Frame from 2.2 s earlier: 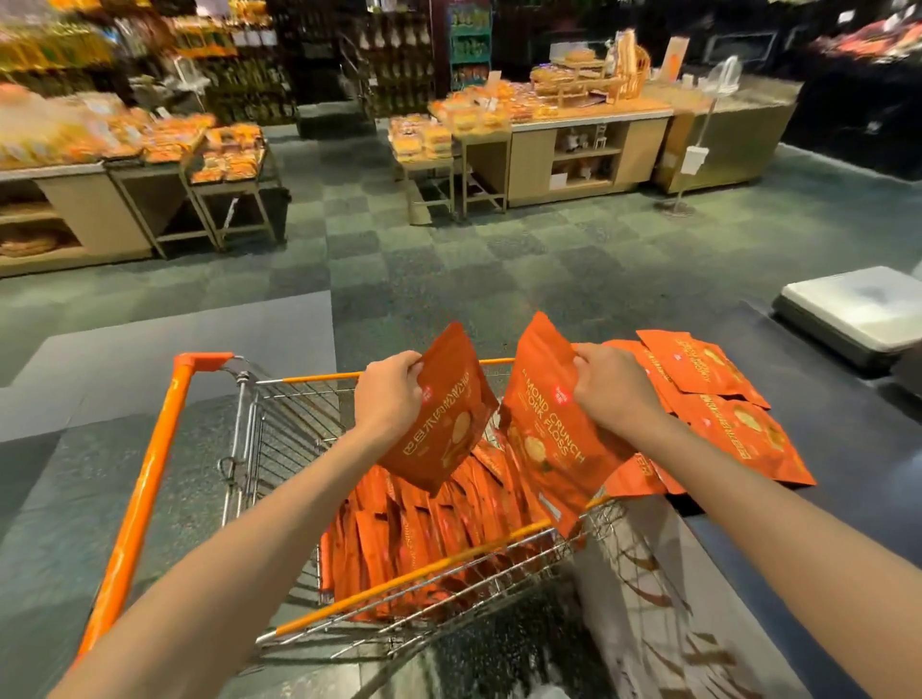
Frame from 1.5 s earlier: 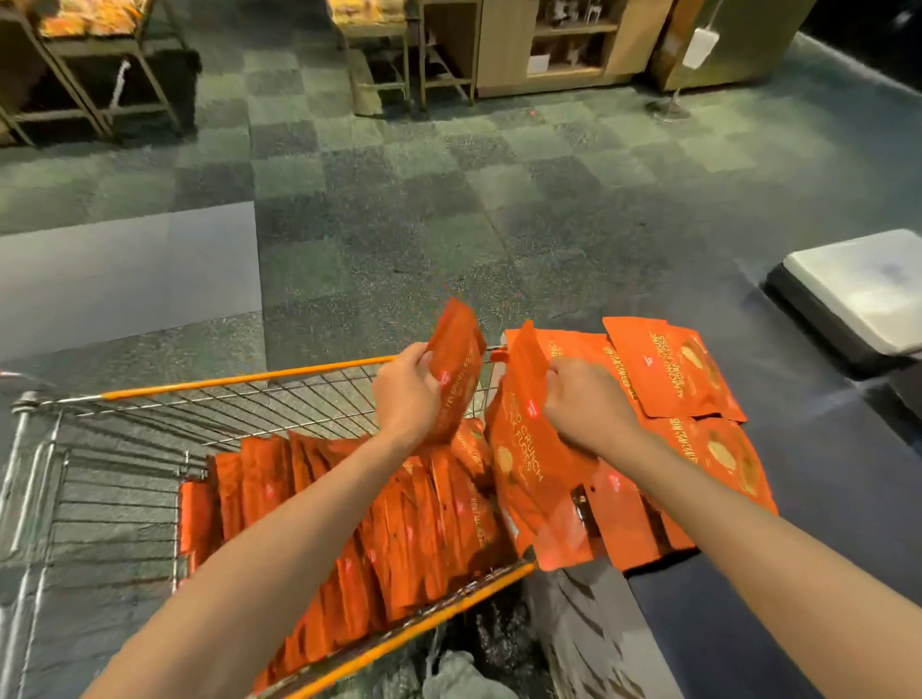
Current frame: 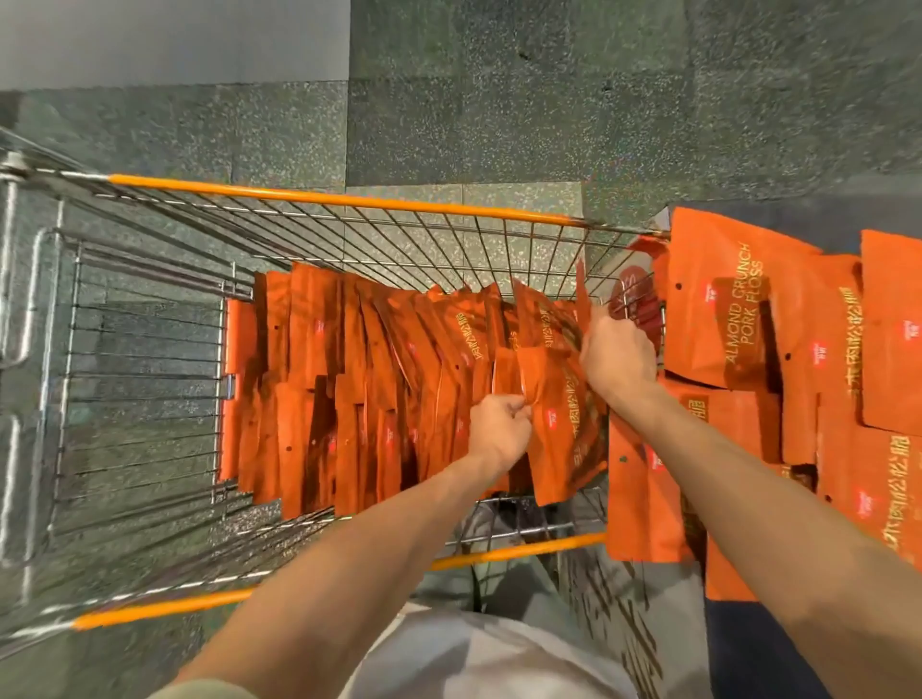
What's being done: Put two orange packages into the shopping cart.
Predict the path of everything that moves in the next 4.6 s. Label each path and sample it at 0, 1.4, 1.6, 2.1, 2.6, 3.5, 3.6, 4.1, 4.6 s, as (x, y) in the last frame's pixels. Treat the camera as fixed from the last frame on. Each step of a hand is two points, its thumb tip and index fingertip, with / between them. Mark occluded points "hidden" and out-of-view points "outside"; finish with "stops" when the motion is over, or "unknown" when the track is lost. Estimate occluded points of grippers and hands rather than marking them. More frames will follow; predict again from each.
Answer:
orange snack package: (507, 396) (486, 504) (486, 504) hidden hidden hidden hidden hidden hidden
orange snack package: (582, 339) (566, 468) (566, 468) hidden hidden hidden hidden hidden hidden
orange snack package: (895, 329) (895, 329) (895, 329) (895, 329) (895, 329) (895, 329) (895, 329) outside outside
orange snack package: (873, 483) (873, 483) (873, 483) (873, 483) (873, 483) (873, 483) (873, 483) outside outside
left hand: (524, 413)/(536, 426) (418, 421)/(453, 406) (474, 439)/(520, 420) outside outside (859, 370)/(919, 358) (873, 358)/outside outside outside
right hand: (604, 332)/(601, 317) (571, 500)/(566, 443) (673, 574)/(672, 509) outside outside (794, 522)/(863, 476) (804, 522)/(866, 476) outside/(905, 569) outside

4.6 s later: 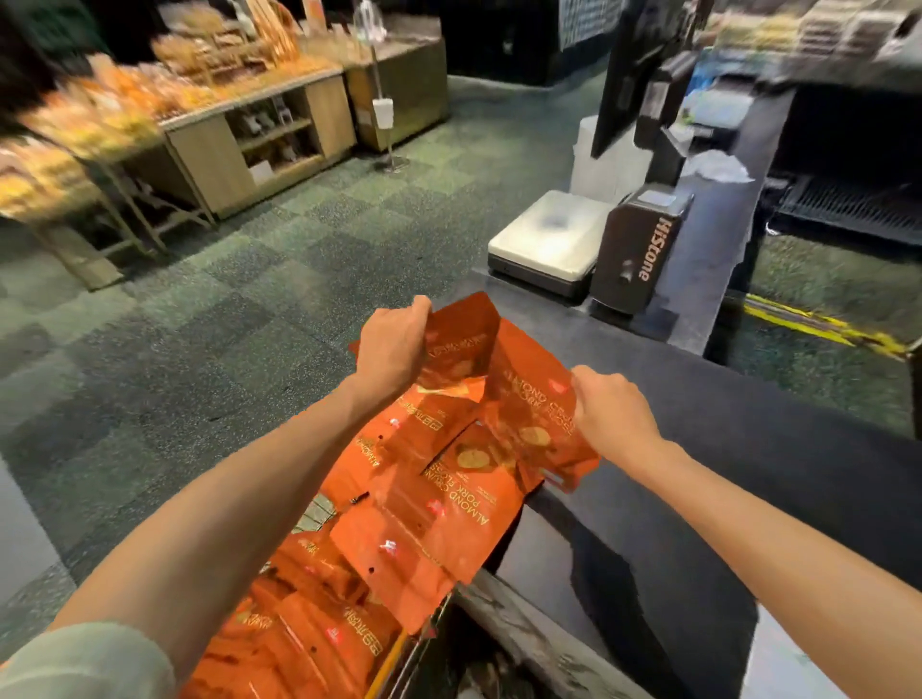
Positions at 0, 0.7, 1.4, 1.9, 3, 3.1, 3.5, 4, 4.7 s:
orange snack package: (452, 343) (345, 517) outside outside outside outside outside outside outside
orange snack package: (536, 404) (537, 575) outside outside outside outside outside outside outside
left hand: (409, 333)/(414, 323) (254, 531)/(241, 517) outside outside outside outside outside outside outside
right hand: (587, 393)/(585, 398) (584, 506)/(592, 528) outside outside outside outside outside outside outside

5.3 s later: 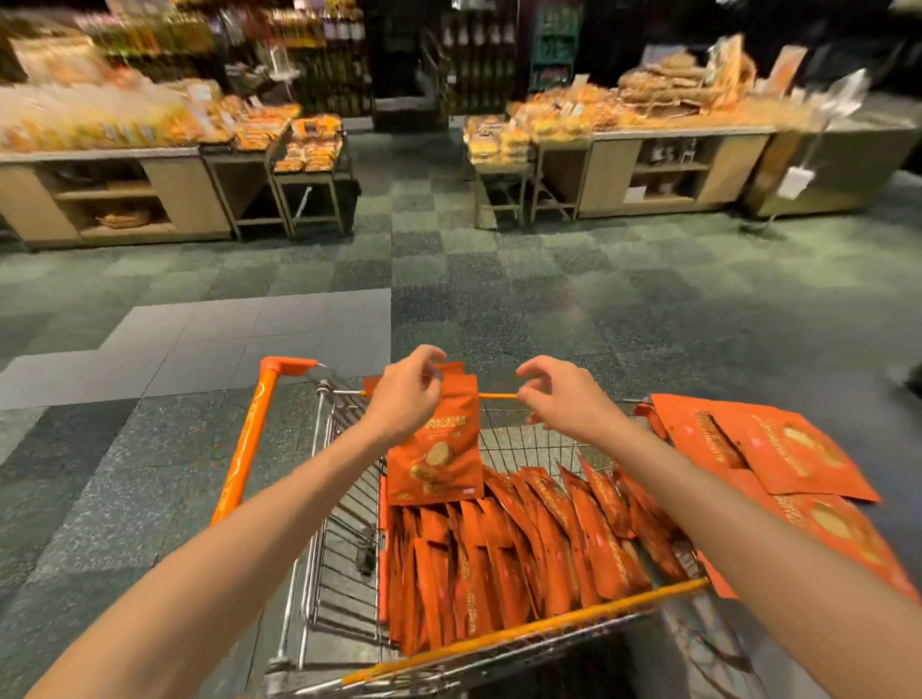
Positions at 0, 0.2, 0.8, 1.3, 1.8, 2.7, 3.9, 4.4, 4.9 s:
orange snack package: (792, 450) (792, 450) (792, 450) (792, 450) (792, 450) (838, 433) (882, 543) (563, 513) (413, 515)
orange snack package: (836, 533) (836, 533) (836, 533) (836, 533) (836, 533) (863, 528) outside (715, 532) (546, 492)
left hand: (439, 373)/(446, 359) (510, 372)/(517, 357) (858, 478)/(865, 457) (783, 456)/(792, 445) (748, 451)/(768, 423) (806, 436)/(798, 441) (863, 491)/(882, 476) (528, 471)/(547, 439) (385, 490)/(404, 463)
right hand: (522, 389)/(513, 376) (612, 403)/(600, 388) outside (907, 544)/(888, 520) (761, 550)/(799, 513) (854, 553)/(838, 548) outside (808, 516)/(784, 505) (598, 463)/(592, 461)

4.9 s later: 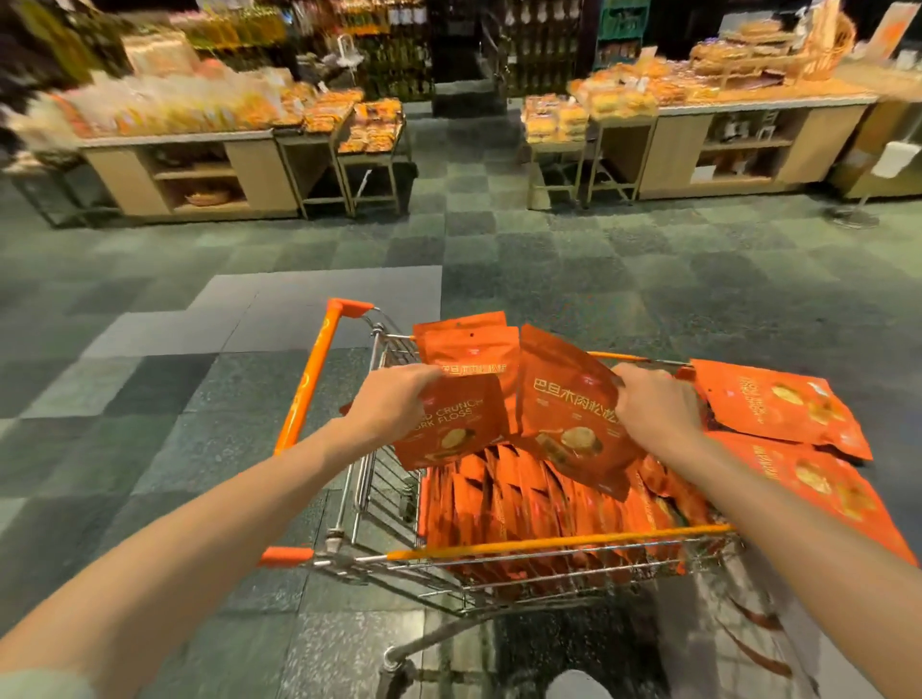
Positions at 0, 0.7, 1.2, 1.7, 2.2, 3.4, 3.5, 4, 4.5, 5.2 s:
orange snack package: (451, 421) (459, 449) (466, 439) (473, 416) (481, 419) stops
orange snack package: (573, 414) (484, 403) (466, 403) (478, 377) (487, 368) (479, 377) stops
left hand: (428, 393)/(445, 374) (440, 423)/(451, 419) (446, 400)/(461, 393) (462, 364)/(470, 362) (454, 372)/(460, 365) (606, 374)/(614, 363) (662, 385)/(669, 375) (860, 429)/(864, 416) (747, 391)/(750, 389) (720, 406)/(715, 408)
right hand: (623, 385)/(619, 385) (510, 369)/(495, 372) (482, 369)/(484, 375) (512, 357)/(510, 363) (522, 352)/(516, 348) (715, 432)/(703, 410) (792, 455)/(775, 432) outside (836, 479)/(826, 465) (723, 507)/(757, 468)

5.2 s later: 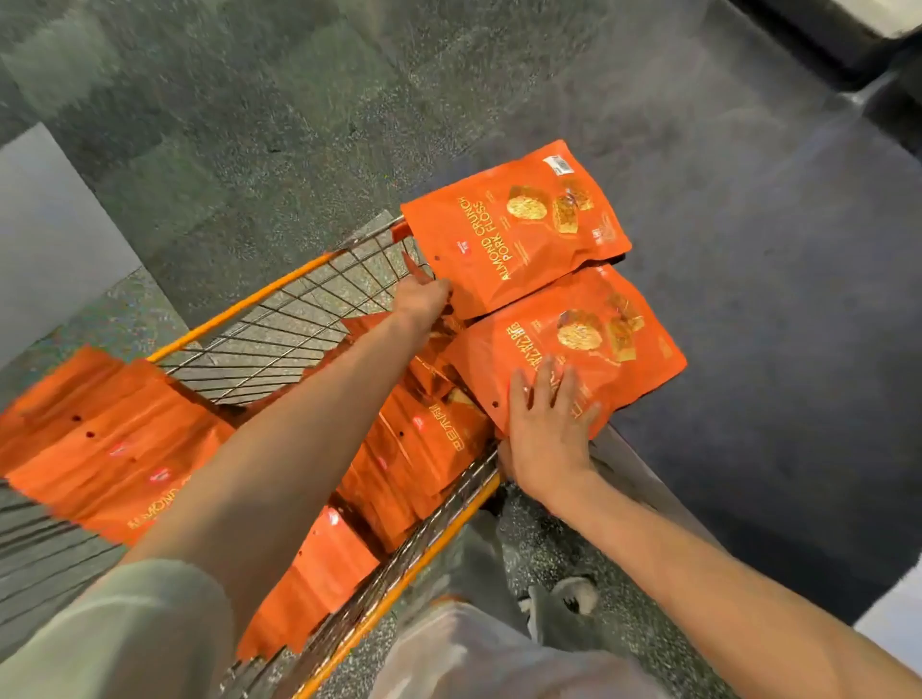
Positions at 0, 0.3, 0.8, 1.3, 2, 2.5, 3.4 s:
orange snack package: (516, 228) (513, 226) (512, 229) (478, 392) outside outside outside
orange snack package: (573, 346) (576, 344) (605, 353) (688, 449) (518, 604) (285, 562) (163, 609)
left hand: (454, 288)/(452, 290) (451, 272)/(449, 277) (460, 255)/(468, 254) (412, 381)/(439, 356) outside outside outside
right hand: (503, 438)/(521, 364) (514, 422)/(523, 371) (598, 423)/(585, 407) (863, 480)/(847, 483) (631, 658)/(601, 615) (264, 544)/(271, 520) (140, 587)/(157, 611)

